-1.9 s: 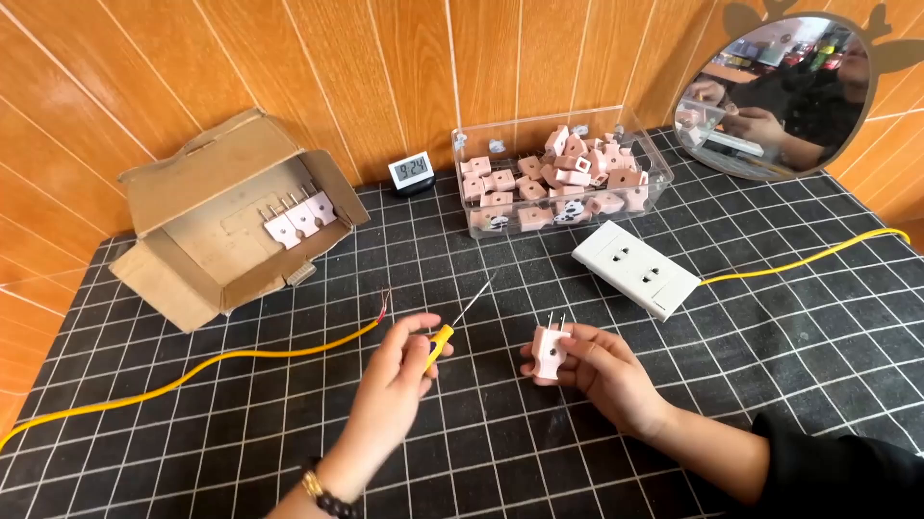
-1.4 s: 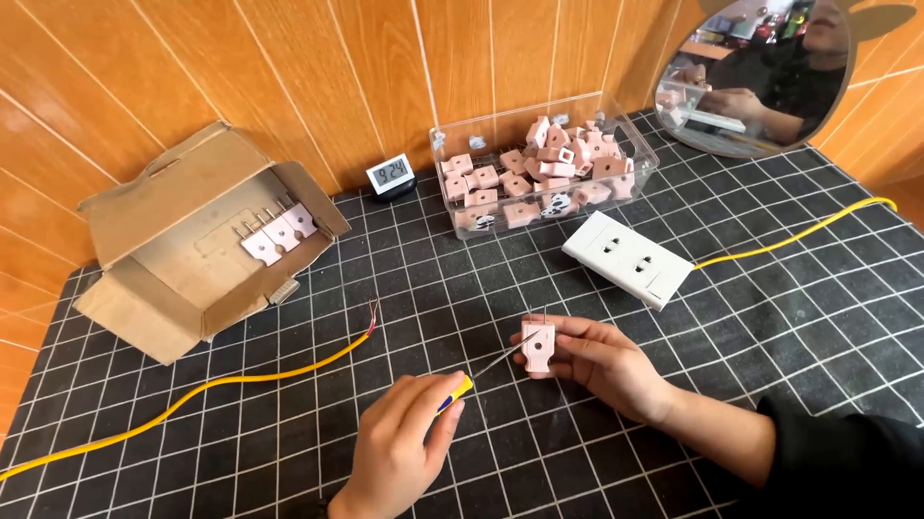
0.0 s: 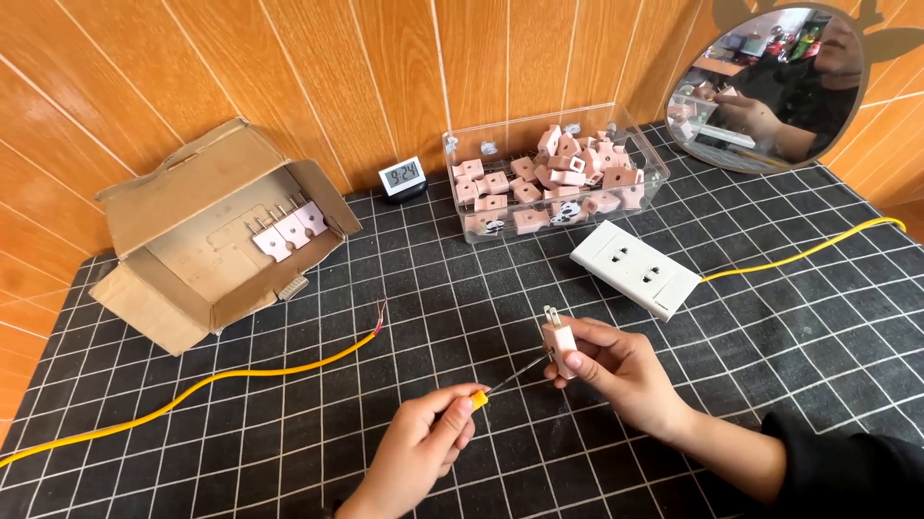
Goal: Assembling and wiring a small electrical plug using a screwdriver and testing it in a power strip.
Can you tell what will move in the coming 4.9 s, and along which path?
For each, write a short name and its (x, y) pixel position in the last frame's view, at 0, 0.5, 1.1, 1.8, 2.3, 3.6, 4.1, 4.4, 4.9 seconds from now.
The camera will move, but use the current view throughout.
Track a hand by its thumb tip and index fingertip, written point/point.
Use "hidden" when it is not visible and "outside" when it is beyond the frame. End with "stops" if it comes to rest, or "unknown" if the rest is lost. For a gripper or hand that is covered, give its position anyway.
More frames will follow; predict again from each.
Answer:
yellow-handled screwdriver: (478, 398) (467, 383) (462, 387) stops
left hand: (469, 402)/(495, 393) (456, 395)/(472, 371) (458, 398)/(469, 382) (442, 384)/(464, 379) (447, 386)/(461, 377) (462, 397)/(467, 370) (457, 395)/(466, 378) (467, 402)/(469, 375) (463, 401)/(465, 368)

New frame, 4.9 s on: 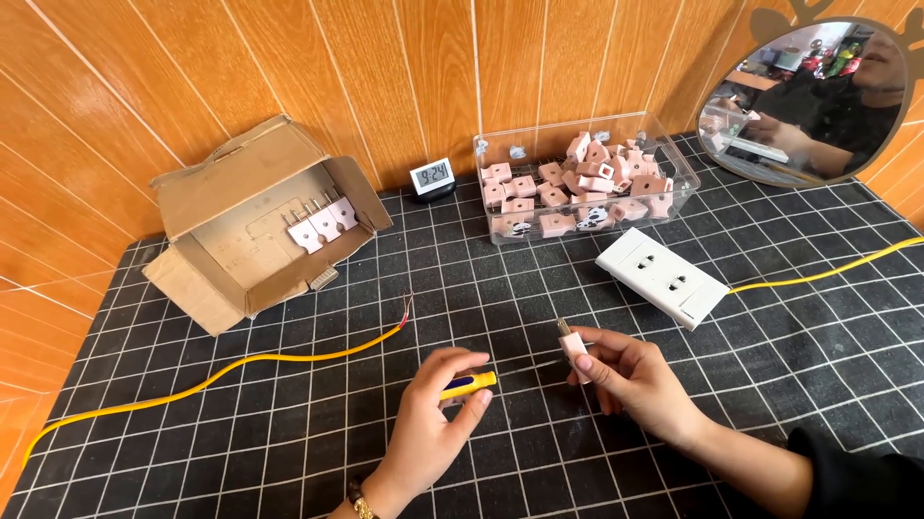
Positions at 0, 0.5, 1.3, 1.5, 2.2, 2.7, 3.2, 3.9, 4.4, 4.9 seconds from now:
left hand: (487, 393)/(490, 361) (485, 388)/(491, 366) (483, 389)/(489, 369) (482, 387)/(488, 373) (474, 377)/(485, 375) (485, 390)/(491, 368) stops

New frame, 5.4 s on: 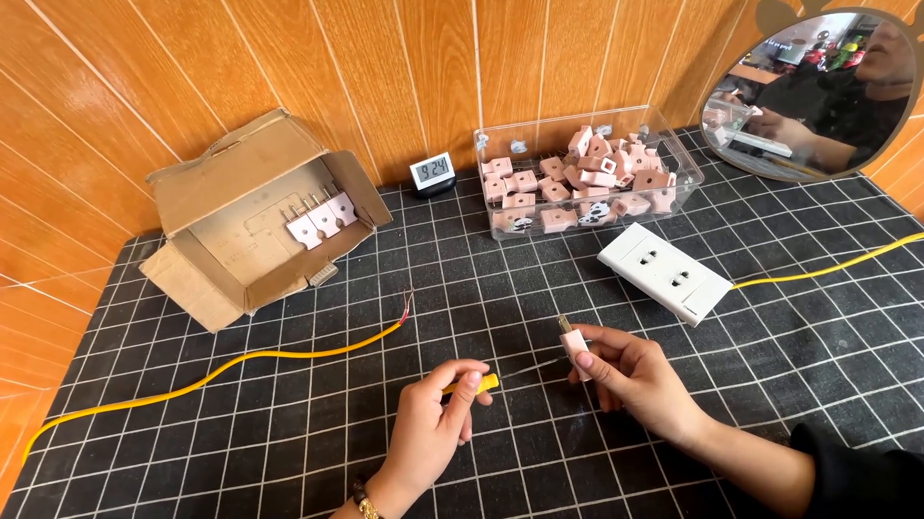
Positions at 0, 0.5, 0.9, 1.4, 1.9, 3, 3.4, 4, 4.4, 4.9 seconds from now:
pink plug housing: (576, 347) (577, 347) (577, 347) (577, 348) (578, 345) (579, 345) (578, 345) (577, 345) (577, 346) (589, 333)
left hand: (475, 376)/(490, 375) (481, 382)/(490, 372) (491, 389)/(492, 367) (474, 377)/(490, 376) (486, 386)/(493, 369) (494, 394)/(495, 368) (492, 390)/(493, 371) (493, 393)/(493, 368) (484, 384)/(494, 383) (499, 395)/(501, 373)
right hand: (581, 358)/(566, 330) (582, 356)/(566, 331) (583, 357)/(567, 330) (581, 356)/(565, 331) (582, 353)/(565, 330) (582, 353)/(566, 328) (583, 354)/(567, 329) (581, 352)/(564, 330) (580, 352)/(562, 329) (590, 339)/(576, 318)

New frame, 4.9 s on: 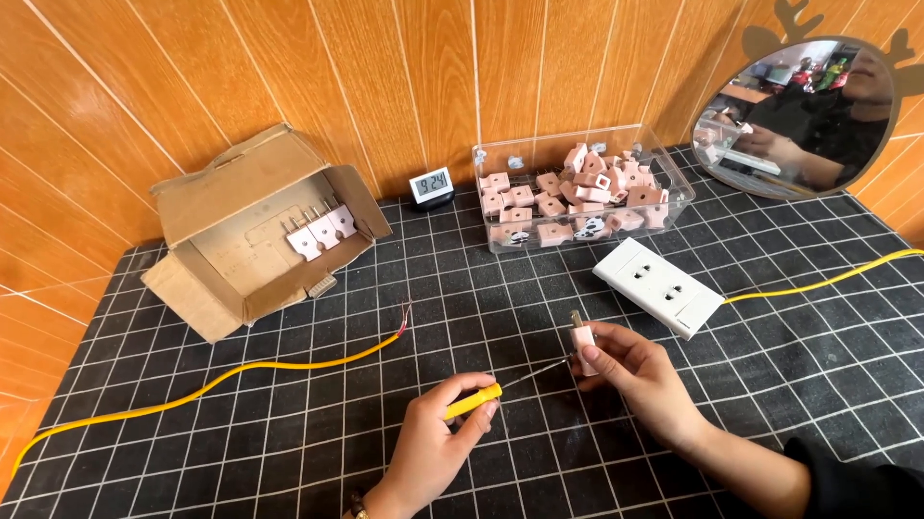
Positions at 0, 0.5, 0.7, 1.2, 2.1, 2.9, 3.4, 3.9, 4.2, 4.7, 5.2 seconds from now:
yellow-handled screwdriver: (488, 394) (487, 389) (488, 388) (495, 392) (494, 395) (501, 401) (499, 399) (505, 405) (498, 396) (497, 394) (491, 388)
pink plug housing: (585, 346) (600, 343) (600, 340) (577, 347) (583, 352) (579, 349) (583, 350) (595, 358) (622, 329) (614, 316) (603, 324)
pink plug cover half: hidden hidden hidden hidden hidden hidden (569, 346) (571, 359) (596, 327) (597, 310) (597, 310)
right hand: (586, 351)/(573, 331) (598, 354)/(590, 323) (596, 351)/(593, 320) (580, 369)/(576, 326) (585, 360)/(571, 333) (579, 367)/(568, 335) (586, 363)/(569, 334) (568, 380)/(560, 347) (596, 332)/(592, 312) (606, 326)/(601, 303) (597, 323)/(579, 337)

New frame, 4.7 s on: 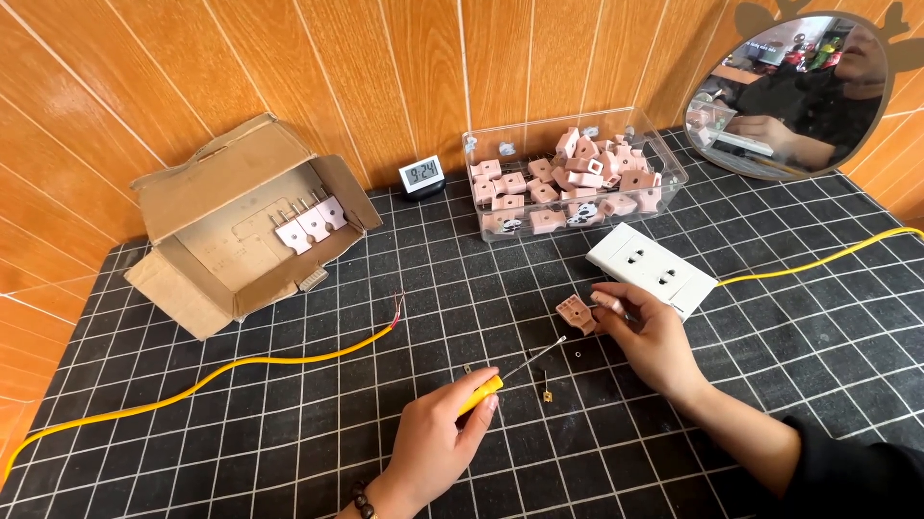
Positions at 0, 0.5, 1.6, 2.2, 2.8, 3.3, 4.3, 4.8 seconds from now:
yellow-handled screwdriver: (491, 385) (484, 379) (470, 360) stops
pink plug housing: (608, 303) (596, 312) (568, 371) (583, 334) (574, 349) (567, 356) (604, 314) (603, 303)
metal plug prong with brass terminal: (547, 392) (547, 392) (547, 392) (510, 414) (515, 419) (519, 420) stops
left hand: (494, 403)/(496, 370) (486, 396)/(489, 364) (464, 394)/(477, 369) (489, 410)/(502, 387) (505, 415)/(503, 409) (506, 418)/(503, 415) (516, 427)/(515, 420) (477, 386)/(479, 374)
right hand: (600, 314)/(595, 290) (591, 311)/(573, 325) (561, 367)/(540, 386) (580, 329)/(575, 350) (571, 345)/(564, 365) (564, 360)/(557, 371) (603, 323)/(587, 331) (603, 308)/(580, 290)

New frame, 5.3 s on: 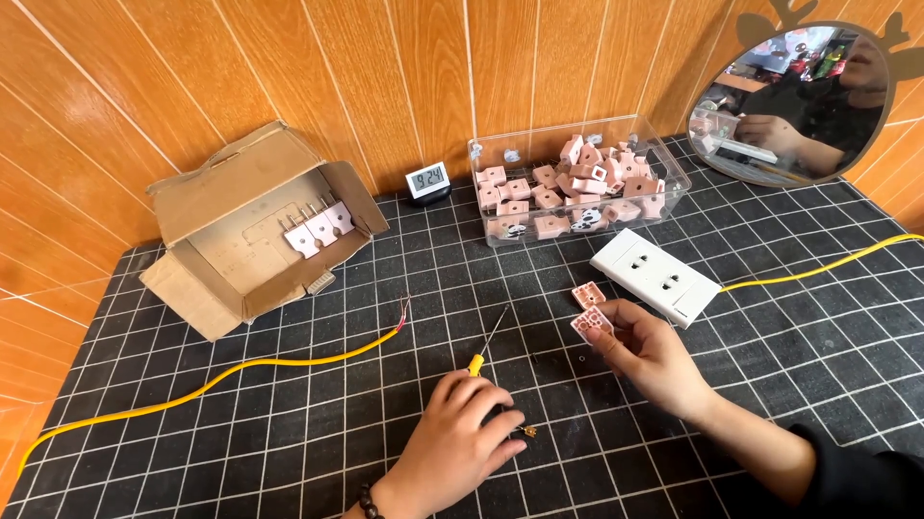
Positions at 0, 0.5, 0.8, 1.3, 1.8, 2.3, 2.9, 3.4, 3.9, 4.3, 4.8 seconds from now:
yellow-handled screwdriver: (476, 362) (476, 362) (476, 362) (476, 362) (476, 362) (475, 365) (479, 375) (486, 383) stops
pink plug housing: (593, 326) (569, 322) (563, 314) stops
metal plug prong with brass terminal: (527, 430) (525, 433) (526, 430) (547, 450) (551, 451) (562, 387) (570, 381) (572, 368) (576, 350) (582, 343) (583, 343)
left hand: (524, 444)/(518, 422) (514, 427)/(516, 424) (506, 418)/(511, 424) (533, 452)/(537, 451) (547, 463)/(548, 453) (485, 396)/(483, 355) (465, 381)/(470, 365) (493, 395)/(482, 385) stops
right hand: (588, 334)/(581, 322) (592, 337)/(588, 294) (599, 334)/(594, 294) (561, 465)/(537, 456) (554, 457)/(545, 465) (564, 391)/(562, 385) (569, 398)/(575, 392) (570, 387)/(575, 382) (576, 368)/(581, 370) (583, 354)/(580, 357) (587, 351)/(581, 348)

